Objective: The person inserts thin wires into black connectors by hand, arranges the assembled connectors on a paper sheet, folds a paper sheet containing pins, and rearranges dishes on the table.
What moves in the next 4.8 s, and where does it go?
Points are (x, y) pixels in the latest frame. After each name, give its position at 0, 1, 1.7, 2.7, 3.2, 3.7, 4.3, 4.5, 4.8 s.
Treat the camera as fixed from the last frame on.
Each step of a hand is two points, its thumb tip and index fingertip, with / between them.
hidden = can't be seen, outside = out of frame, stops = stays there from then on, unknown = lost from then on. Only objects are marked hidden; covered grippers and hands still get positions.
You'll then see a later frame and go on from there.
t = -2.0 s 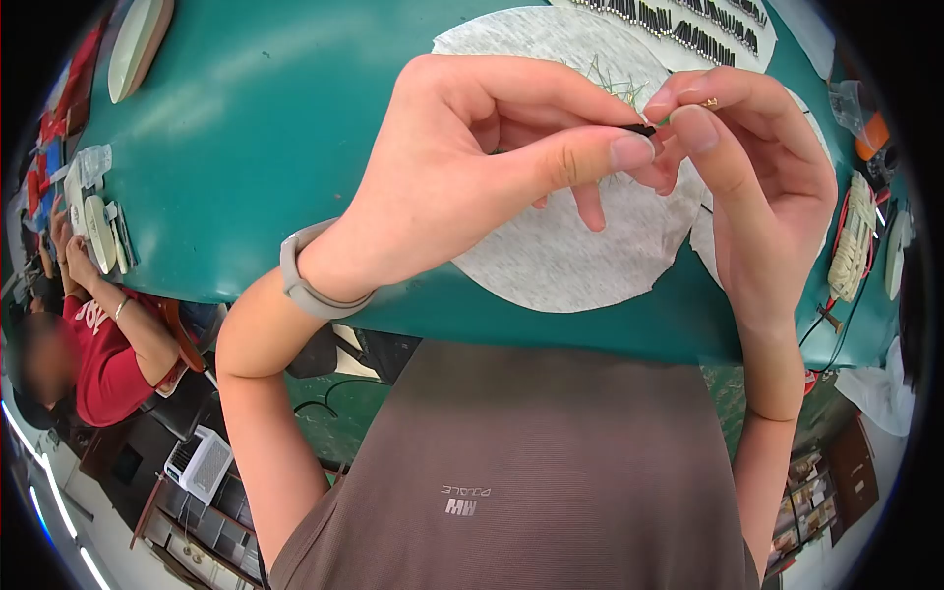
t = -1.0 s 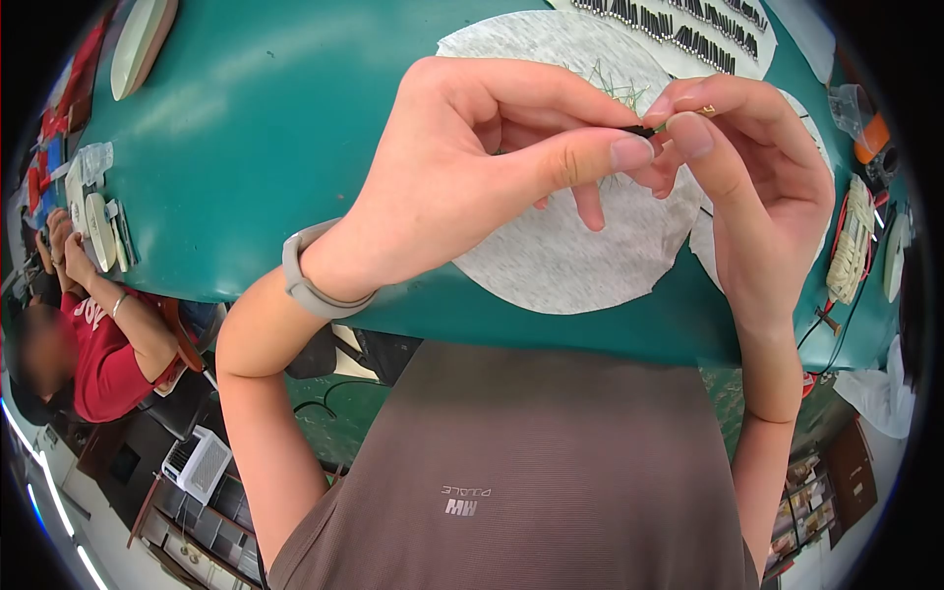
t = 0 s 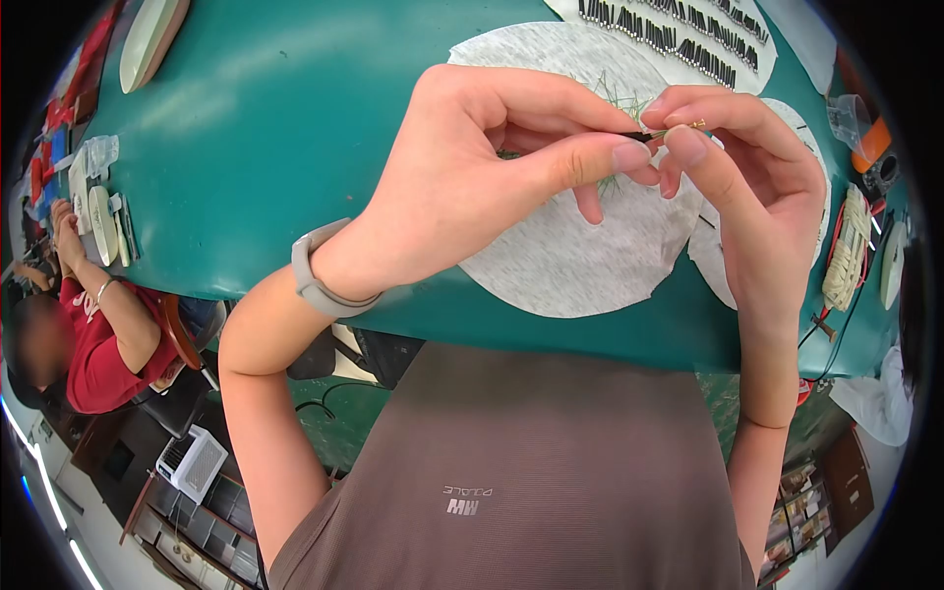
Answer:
small black connector: (636, 137) (652, 139) (669, 152) (659, 147) (653, 145) (636, 122) (637, 125) (627, 114) (619, 109)
thin green wire with gold tip: (684, 127) (682, 135) (704, 138) (690, 138) (683, 138) (654, 122) hidden hidden hidden
left hand: (629, 158)/(640, 150) (644, 159)/(655, 147) (659, 178)/(667, 156) unknown
right hand: (683, 146)/(672, 127) (720, 148)/(679, 126) (745, 148)/(713, 114) unknown

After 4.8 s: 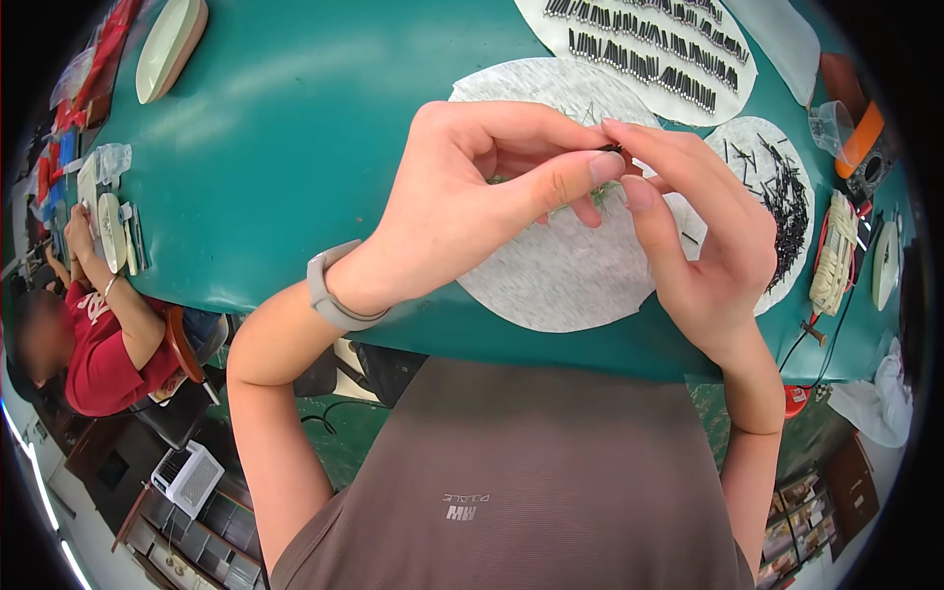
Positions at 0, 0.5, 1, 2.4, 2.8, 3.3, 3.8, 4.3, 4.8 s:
small black connector: (609, 149) (615, 149) hidden hidden (628, 175) (633, 180) (633, 178) (632, 176) (629, 170)
thin green wire with gold tip: hidden hidden hidden hidden (701, 152) (680, 152) (686, 150) (680, 150) (642, 164)
left hand: (600, 168)/(613, 158) (613, 173)/(620, 165) (482, 18)/(517, 22) (487, 31)/(519, 35) (616, 194)/(626, 188) (618, 203)/(627, 188) unknown
right hand: (642, 182)/(619, 128) (649, 178)/(624, 125) (650, 206)/(642, 179) (600, 191)/(594, 183) (724, 159)/(690, 132) (689, 171)/(665, 142) (696, 169)/(672, 140) (685, 170)/(662, 146) (654, 174)/(643, 150)

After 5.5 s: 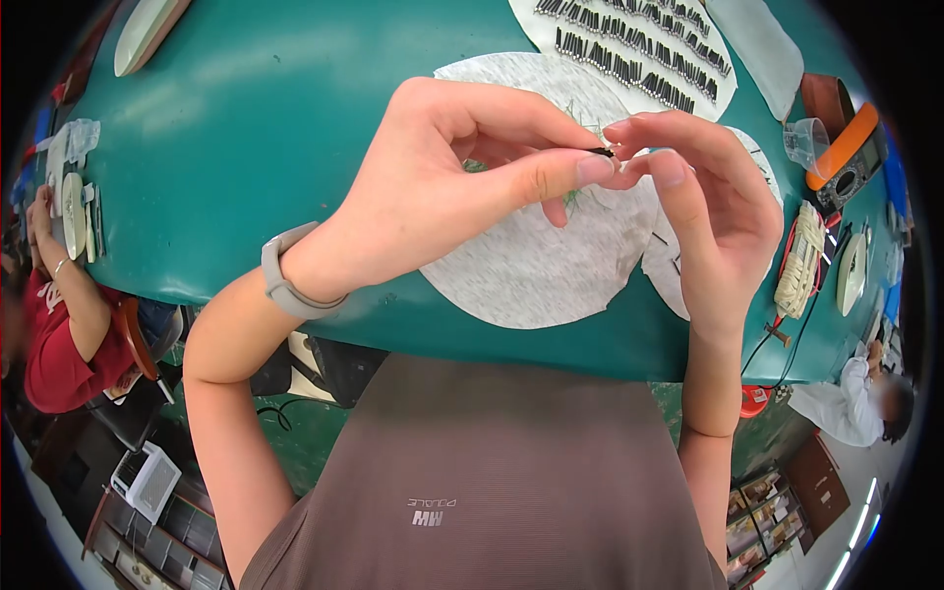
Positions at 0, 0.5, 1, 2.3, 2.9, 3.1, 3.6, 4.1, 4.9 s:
small black connector: (600, 152) (598, 148) (556, 62) (568, 90) (600, 165) (603, 167) (603, 168) (603, 166) (596, 145)
thin green wire with gold tip: hidden hidden hidden (645, 129) (636, 140) (637, 141) (633, 142) (629, 141) hidden
left hand: (589, 178)/(596, 169) (588, 169)/(596, 160) (541, 81)/(560, 79) (553, 116)/(561, 106) (586, 194)/(594, 172) (587, 192)/(593, 173) (591, 195)/(597, 176) (588, 191)/(596, 173) (583, 170)/(598, 151)
right hand: (661, 161)/(639, 117) (624, 177)/(618, 118) (668, 147)/(656, 103) (656, 134)/(635, 124) (664, 141)/(642, 116) (668, 140)/(647, 111) (661, 138)/(643, 110) (656, 143)/(640, 114) (612, 171)/(606, 124)

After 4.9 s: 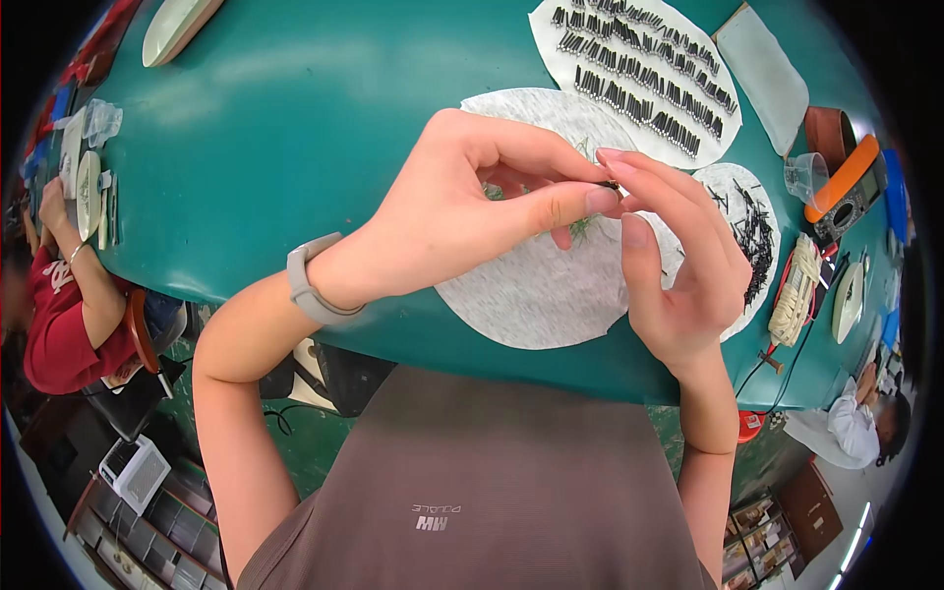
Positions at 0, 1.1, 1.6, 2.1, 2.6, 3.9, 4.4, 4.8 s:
left hand: (595, 208)/(609, 191) (597, 200)/(605, 200) (598, 215)/(606, 213) stops
right hand: (620, 209)/(618, 168) (617, 204)/(618, 168) (619, 206)/(614, 190) (618, 201)/(618, 180) (612, 202)/(624, 180) (606, 202)/(614, 172) (613, 211)/(608, 182) (615, 212)/(611, 184)

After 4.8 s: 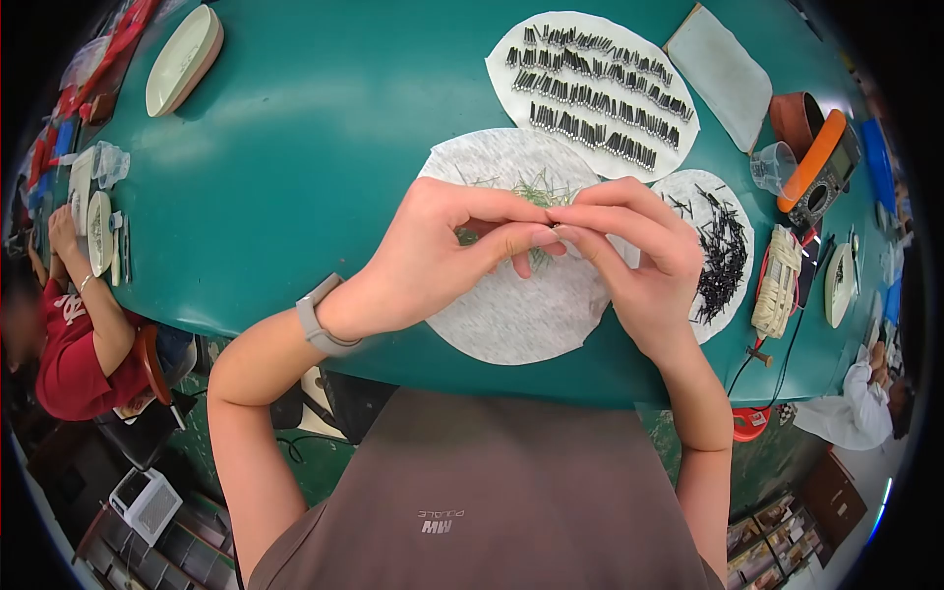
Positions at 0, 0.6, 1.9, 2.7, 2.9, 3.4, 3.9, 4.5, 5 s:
small black connector: (552, 224) (543, 226) (593, 23) stops
left hand: (541, 236)/(554, 232) (542, 238)/(546, 220) (529, 205)/(544, 203) (526, 199)/(550, 210) stops
right hand: (567, 234)/(557, 209) (560, 230)/(557, 207) (595, 15)/(598, 22) (610, 19)/(600, 10) (623, 14)/outside (627, 16)/outside stops

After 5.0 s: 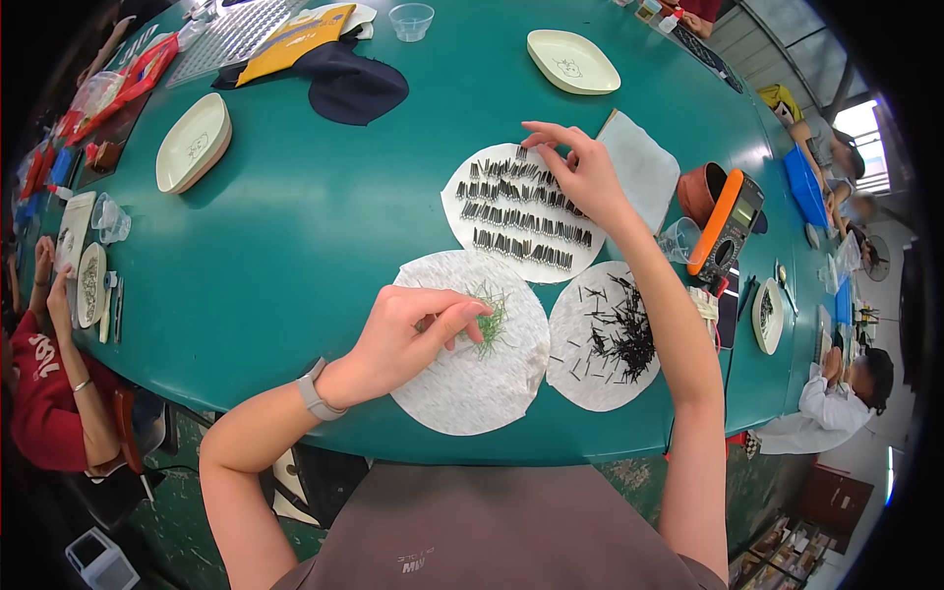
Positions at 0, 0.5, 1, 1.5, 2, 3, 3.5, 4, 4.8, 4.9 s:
left hand: (471, 308)/(487, 316) (468, 305)/(483, 313) (468, 303)/(484, 312) (467, 300)/(480, 313) (470, 304)/(475, 319) (459, 306)/(478, 312) (458, 301)/(476, 310) (431, 268)/(429, 307) (579, 452)/(548, 448) (580, 447)/(547, 443)
right hand: (546, 150)/(525, 127) (544, 149)/(525, 129) (532, 153)/(527, 143) (538, 154)/(529, 148) (539, 154)/(527, 147) (539, 153)/(519, 147) (546, 147)/(518, 142) (667, 318)/(670, 300) (641, 289)/(643, 283) (636, 289)/(638, 283)

